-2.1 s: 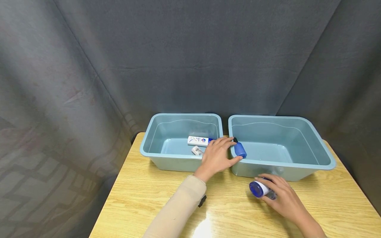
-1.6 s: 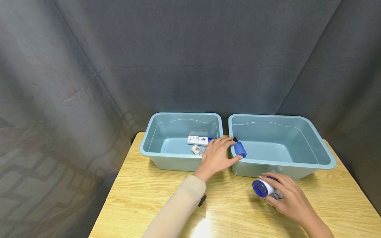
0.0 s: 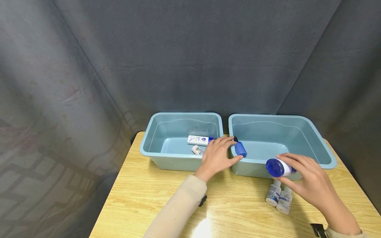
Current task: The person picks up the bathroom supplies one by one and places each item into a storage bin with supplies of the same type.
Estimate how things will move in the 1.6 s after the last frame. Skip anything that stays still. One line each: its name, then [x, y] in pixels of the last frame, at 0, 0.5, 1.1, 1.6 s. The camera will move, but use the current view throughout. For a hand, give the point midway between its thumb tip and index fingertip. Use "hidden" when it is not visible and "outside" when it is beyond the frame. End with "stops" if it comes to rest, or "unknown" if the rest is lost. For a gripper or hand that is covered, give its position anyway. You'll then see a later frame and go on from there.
white bottle with dark blue ends: [280, 168] [281, 159] [281, 151] [280, 146]
right hand: [282, 169] [283, 162] [282, 155] [280, 148]

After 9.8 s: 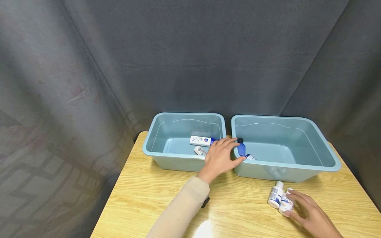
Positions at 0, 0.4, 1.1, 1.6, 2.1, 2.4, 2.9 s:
slim white bottle with white cap: [287, 203] [287, 203] [288, 203] [289, 203] [291, 202] [295, 202] [298, 202]
right hand: [289, 206] [290, 203] [290, 197] [292, 198] [293, 198] [298, 198] [301, 199]

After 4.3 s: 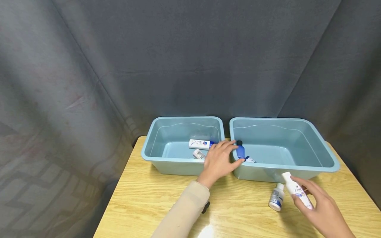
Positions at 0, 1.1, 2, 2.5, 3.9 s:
slim white bottle with white cap: [298, 191] [300, 178] [294, 162] [293, 156] [278, 145]
right hand: [297, 190] [299, 176] [295, 159] [293, 154] [281, 142]

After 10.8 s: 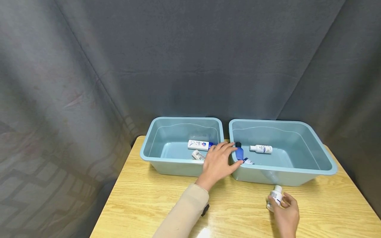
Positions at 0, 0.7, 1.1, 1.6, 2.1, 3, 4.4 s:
stout white bottle with blue label: [275, 198] [275, 198] [275, 198] [276, 198] [279, 197] [285, 194] [296, 179]
right hand: [283, 198] [281, 198] [282, 199] [283, 198] [287, 197] [293, 195] [303, 180]

